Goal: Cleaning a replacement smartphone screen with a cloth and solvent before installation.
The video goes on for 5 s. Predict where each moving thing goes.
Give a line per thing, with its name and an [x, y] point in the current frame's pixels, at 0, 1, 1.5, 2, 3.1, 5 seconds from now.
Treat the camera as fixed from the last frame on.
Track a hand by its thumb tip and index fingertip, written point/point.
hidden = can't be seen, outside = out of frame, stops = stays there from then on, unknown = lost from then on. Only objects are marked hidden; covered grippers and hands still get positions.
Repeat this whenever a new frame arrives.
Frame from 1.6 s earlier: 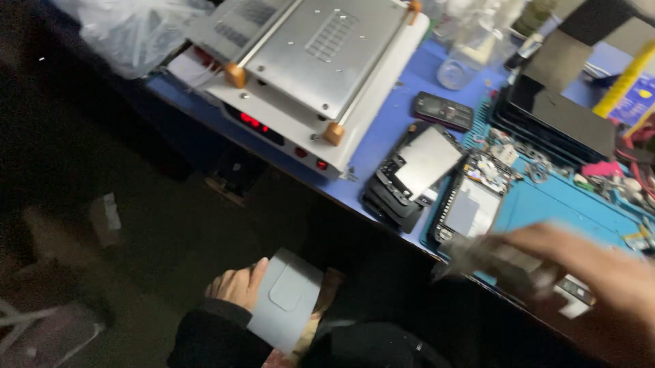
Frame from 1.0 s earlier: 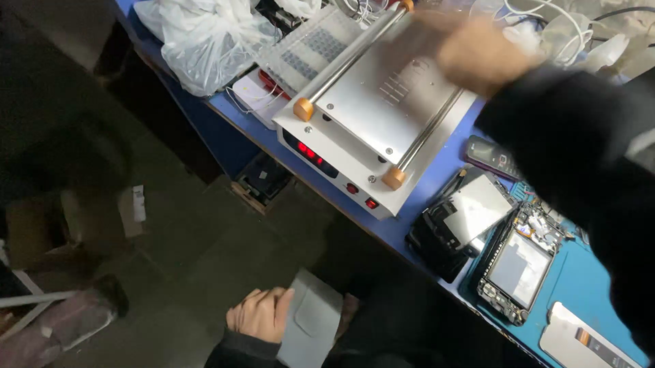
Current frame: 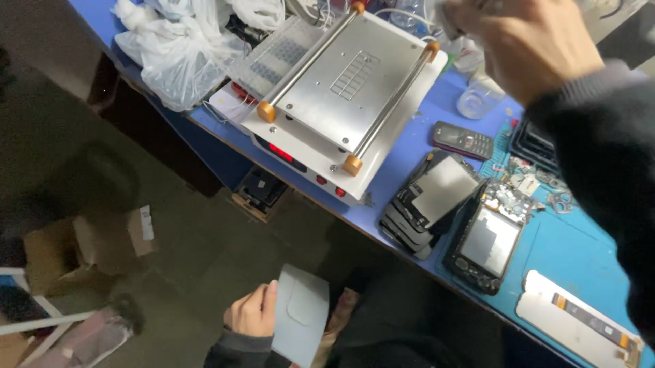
gray silicone pad: [300, 313] hidden hidden [371, 67] [420, 48] [411, 82]
stained white cloth: [452, 22] outside [487, 364] [471, 350] [472, 358] hidden
right hand: [490, 25]/[461, 24] outside [498, 364]/[478, 358] [484, 348]/[469, 342] [482, 364]/[471, 359] unknown

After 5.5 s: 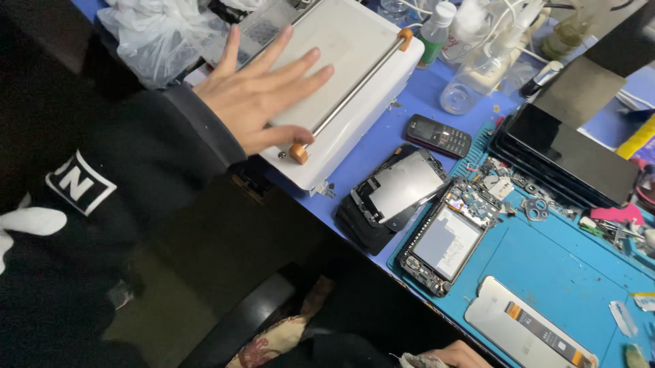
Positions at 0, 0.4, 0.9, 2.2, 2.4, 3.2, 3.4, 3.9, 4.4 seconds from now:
stained white cloth: [422, 362] outside outside outside outside outside outside outside outside
left hand: [301, 135]/[311, 59] [264, 202]/[289, 155] [326, 282]/[333, 259] outside outside outside outside outside outside
right hand: [432, 367]/[426, 355] outside outside outside outside outside outside [526, 149]/[574, 104] [486, 25]/[524, 16]

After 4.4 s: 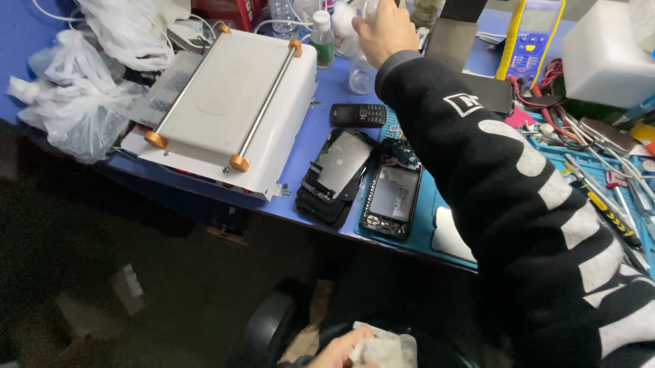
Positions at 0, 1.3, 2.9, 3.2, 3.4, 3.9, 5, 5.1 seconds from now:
stained white cloth: [384, 350] [250, 322] [335, 320] [403, 325] [476, 338] [502, 341] [570, 346] [581, 339]
clear plastic spray bottle: [364, 67] [337, 363] [357, 68] stops
left hand: [373, 361]/[380, 346] [211, 313]/[255, 286] [309, 296]/[341, 296] [388, 303]/[421, 306] [477, 299]/[491, 290] [530, 291]/[529, 287] [535, 327]/[544, 315] [533, 314]/[539, 300]
right hand: [355, 20]/[380, 6] [303, 366]/[299, 347] [364, 51]/[377, 9] [433, 261]/[415, 251] [468, 313]/[440, 289] [495, 328]/[466, 304] [580, 343]/[539, 322] [631, 365]/[562, 329]

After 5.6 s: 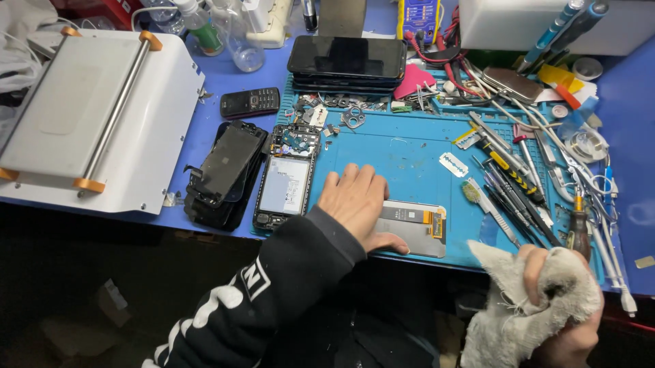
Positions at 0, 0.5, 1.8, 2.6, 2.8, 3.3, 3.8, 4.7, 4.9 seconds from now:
stained white cloth: [527, 305] [527, 253] [469, 269] [458, 272] [453, 270] [444, 269] [439, 267] [435, 261] [450, 266]
replacement phone screen with orange flex cable: [407, 227] [417, 241] [394, 192] [405, 198] [407, 199] [399, 196] [396, 194] [388, 190] [383, 188]
left hand: [405, 252]/[379, 196] [407, 256]/[403, 214] [395, 190]/[393, 168] [413, 202]/[408, 182] [417, 209]/[411, 185] [410, 200]/[405, 184] [410, 198]/[403, 182] [400, 192]/[391, 179] [395, 190]/[387, 175]
right hand: [600, 338]/[542, 304] [527, 224]/[521, 216] [475, 234]/[461, 228] [457, 238]/[451, 228] [450, 248]/[450, 243] [444, 237]/[443, 239] [438, 236]/[438, 237] [433, 230]/[435, 224] [454, 230]/[452, 227]

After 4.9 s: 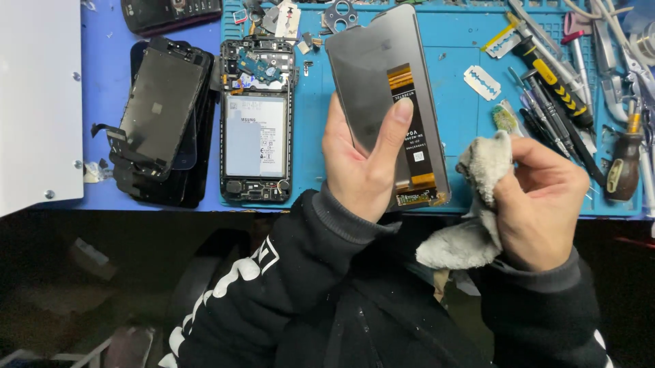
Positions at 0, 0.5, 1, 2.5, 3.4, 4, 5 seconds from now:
stained white cloth: [474, 204] [459, 209] [458, 208] [461, 210] [458, 195] [465, 187] [459, 196]
replacement phone screen with orange flex cable: [388, 107] [393, 105] [392, 105] [386, 104] [395, 108] [402, 110] [400, 111]
right hand: [484, 158]/[480, 152] [458, 169]/[456, 165] [454, 169]/[452, 165] [467, 169]/[463, 171] [462, 162]/[459, 146] [481, 146]/[478, 145] [460, 152]/[458, 149]

